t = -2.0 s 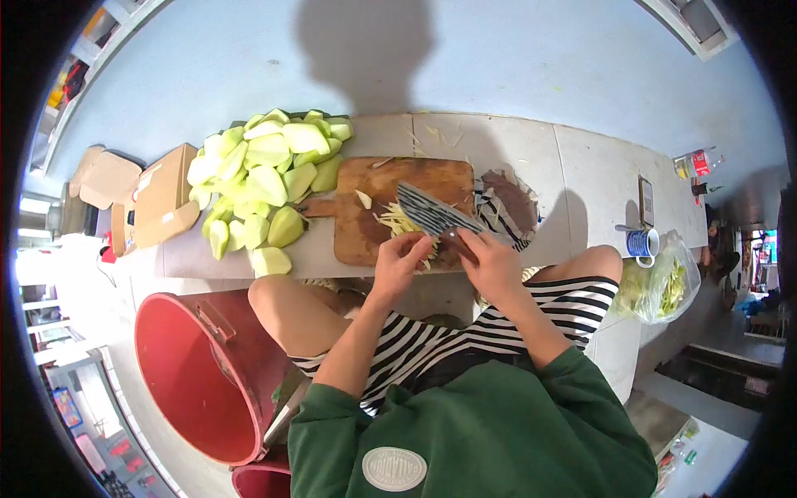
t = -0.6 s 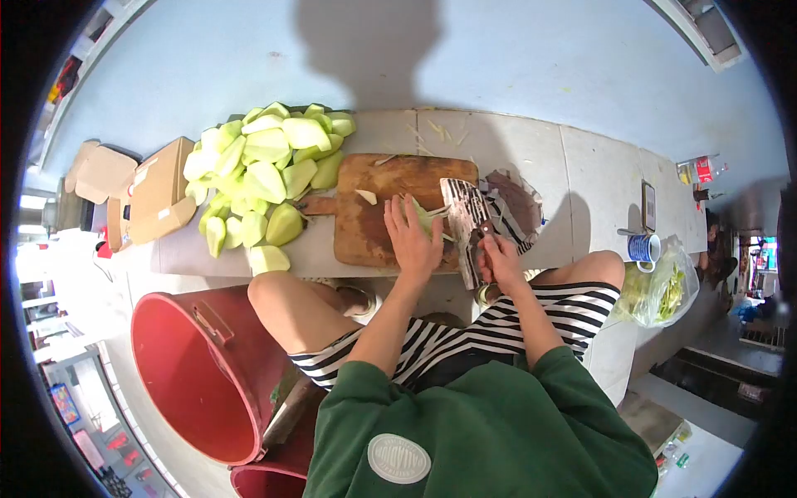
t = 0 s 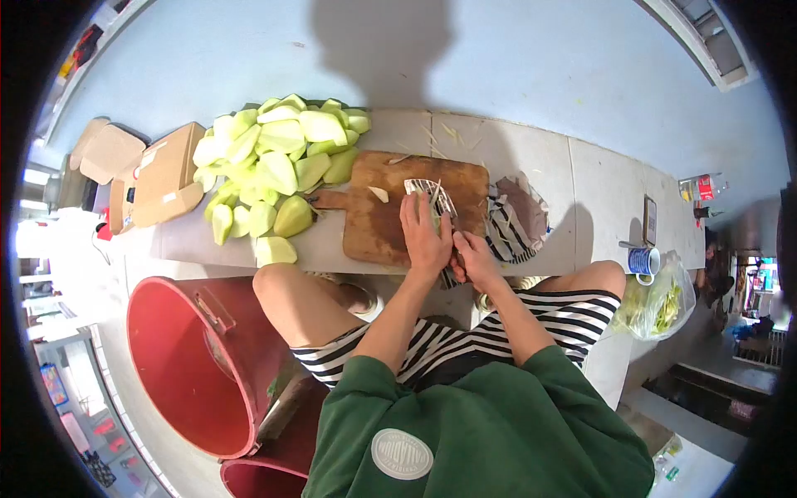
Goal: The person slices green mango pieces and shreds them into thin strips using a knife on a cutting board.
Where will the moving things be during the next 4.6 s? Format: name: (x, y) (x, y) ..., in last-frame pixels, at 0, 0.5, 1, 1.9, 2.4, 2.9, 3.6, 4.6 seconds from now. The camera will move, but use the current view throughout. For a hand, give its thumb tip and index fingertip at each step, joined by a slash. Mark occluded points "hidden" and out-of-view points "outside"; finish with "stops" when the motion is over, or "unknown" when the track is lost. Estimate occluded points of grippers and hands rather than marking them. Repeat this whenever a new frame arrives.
steel cleaver with wooden handle: (438, 214) (184, 281) (188, 351) (415, 251) (460, 171) (466, 147) (452, 209) (462, 252)
bunch of shredded mango strips: (435, 222) (170, 296) (199, 388) hidden hidden hidden hidden hidden
peeled green mango piece: (275, 251) (275, 251) (275, 251) (275, 251) (266, 244) (279, 240) (399, 220) (426, 230)
left hand: (445, 216)/(425, 193) (195, 297)/(150, 281) (185, 369)/(175, 371) (328, 212)/(321, 208) (292, 234)/(271, 220) (300, 243)/(266, 231) (395, 225)/(383, 215) (429, 235)/(419, 219)
right hand: (456, 232)/(449, 247) (234, 321)/(236, 310) (201, 346)/(218, 360) (437, 262)/(449, 269) (473, 174)/(478, 190) (477, 157)/(481, 168) (468, 239)/(481, 239) (471, 280)/(485, 277)

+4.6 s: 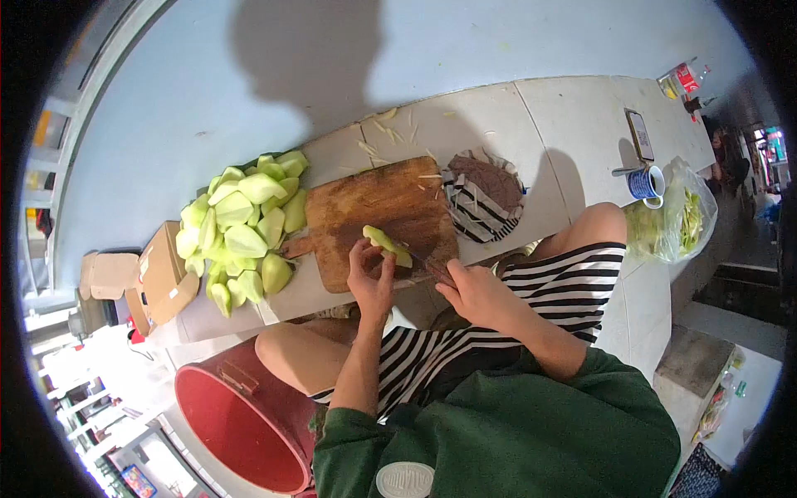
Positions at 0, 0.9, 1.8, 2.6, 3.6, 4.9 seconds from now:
steel cleaver with wooden handle: (421, 260) (390, 260) (385, 259) (383, 256) (392, 262) (384, 249)
right hand: (439, 286)/(455, 277) (423, 299)/(441, 287) (421, 292)/(439, 280) (420, 288)/(438, 277) (426, 292)/(444, 282) (414, 276)/(416, 254)

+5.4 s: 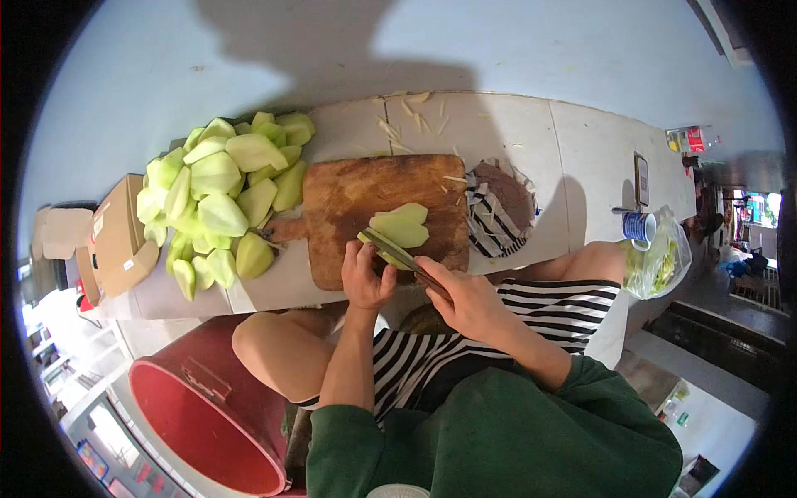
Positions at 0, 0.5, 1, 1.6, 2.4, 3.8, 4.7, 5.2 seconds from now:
steel cleaver with wooden handle: (401, 256) (394, 257) (405, 251) (404, 238) (409, 272) (395, 254) (494, 253) (499, 263)
peeled green mango piece: (387, 250) (388, 244) (388, 251) (390, 252) (391, 251) (389, 249) (414, 229) (416, 227)
left hand: (395, 262)/(374, 240) (396, 263)/(374, 238) (397, 264)/(373, 240) (396, 262)/(376, 241) (394, 265)/(374, 241) (394, 261)/(373, 242) (422, 251)/(411, 219) (431, 233)/(409, 208)
right hand: (431, 292)/(424, 255) (436, 294)/(418, 260) (436, 293)/(427, 253) (433, 282)/(432, 247) (448, 313)/(450, 293) (416, 278)/(426, 269) (505, 293)/(514, 288) (507, 300)/(514, 294)

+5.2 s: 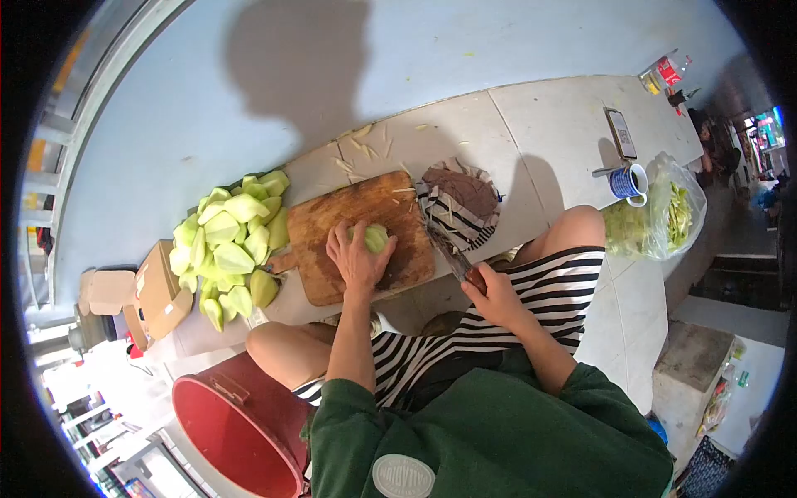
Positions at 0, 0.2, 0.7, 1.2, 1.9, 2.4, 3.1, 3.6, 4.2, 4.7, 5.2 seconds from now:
steel cleaver with wooden handle: (448, 253) (451, 253) (463, 218) (463, 159) (366, 176) (422, 243) (387, 252) (344, 245) (347, 240) (340, 246) (349, 241)
peeled green mango piece: (374, 238) (375, 243) (377, 253) (330, 267) (307, 280) (370, 254) (353, 251) (355, 247) (352, 248) (350, 244) (349, 241)
brown and striped cloth: (460, 204) (460, 204) (460, 204) (455, 205) (361, 239) (364, 228) stops
left hand: (388, 241)/(364, 224) (389, 243)/(369, 230) (389, 252)/(370, 237) (348, 259)/(333, 255) (318, 269)/(300, 264) (387, 263)/(375, 238) (359, 273)/(351, 254) (361, 271)/(353, 250) (361, 271)/(358, 249) (359, 271)/(356, 252) (356, 265)/(352, 248)
right hand: (464, 286)/(474, 279) (464, 287)/(473, 279) (478, 237)/(493, 229) (482, 193)/(486, 177) (389, 226)/(401, 210) (430, 267)/(438, 249) (403, 271)/(410, 257) (384, 258)/(387, 247) (386, 254)/(387, 241) stops

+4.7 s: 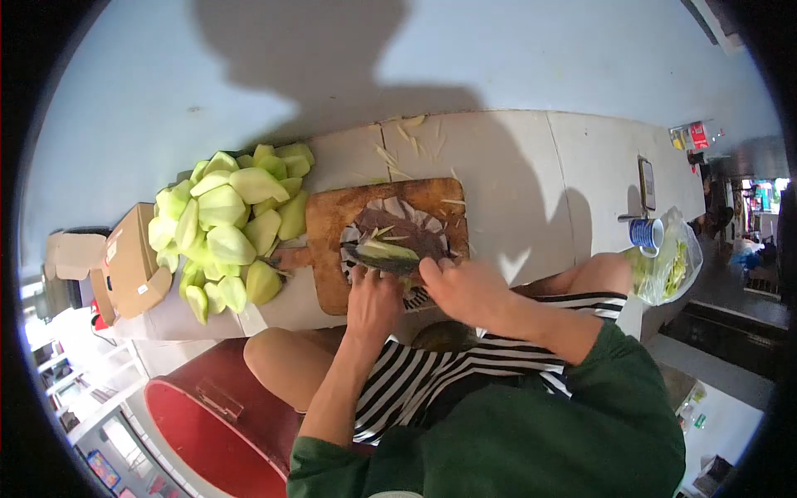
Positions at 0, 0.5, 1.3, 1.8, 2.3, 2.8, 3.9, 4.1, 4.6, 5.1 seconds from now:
steel cleaver with wooden handle: (384, 260) (394, 255) (398, 257) (389, 268) (388, 274) (389, 268) (392, 284) stops
left hand: (392, 286)/(392, 264) (394, 282)/(392, 261) (393, 290)/(390, 275) (394, 290)/(392, 271) (392, 287)/(388, 274) (394, 289)/(391, 275) (393, 294)/(393, 279) stops
right hand: (434, 276)/(440, 265) (440, 273)/(440, 264) (443, 279)/(443, 266) (439, 292)/(437, 280) (439, 286)/(438, 274) (438, 287)/(435, 274) (439, 303)/(434, 288) (435, 295)/(434, 284) (434, 296)/(433, 284) (432, 306)/(435, 287)

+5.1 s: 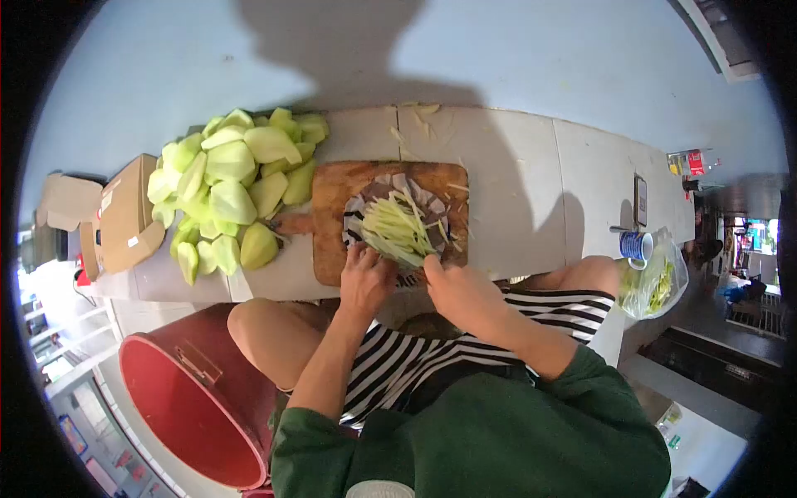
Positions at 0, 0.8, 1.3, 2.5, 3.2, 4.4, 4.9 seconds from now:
steel cleaver with wooden handle: (396, 253) (394, 259) (392, 259) (387, 267) (382, 266) (383, 270) (380, 262)
left hand: (391, 267)/(390, 258) (390, 272)/(388, 259) (386, 273)/(388, 259) (379, 272)/(383, 259) (377, 278)/(380, 262) (373, 279)/(376, 266) (374, 277)/(370, 263)
right hand: (432, 280)/(436, 262) (430, 288)/(436, 268) (423, 285)/(430, 268) (422, 293)/(431, 281) (410, 291)/(420, 277) stops

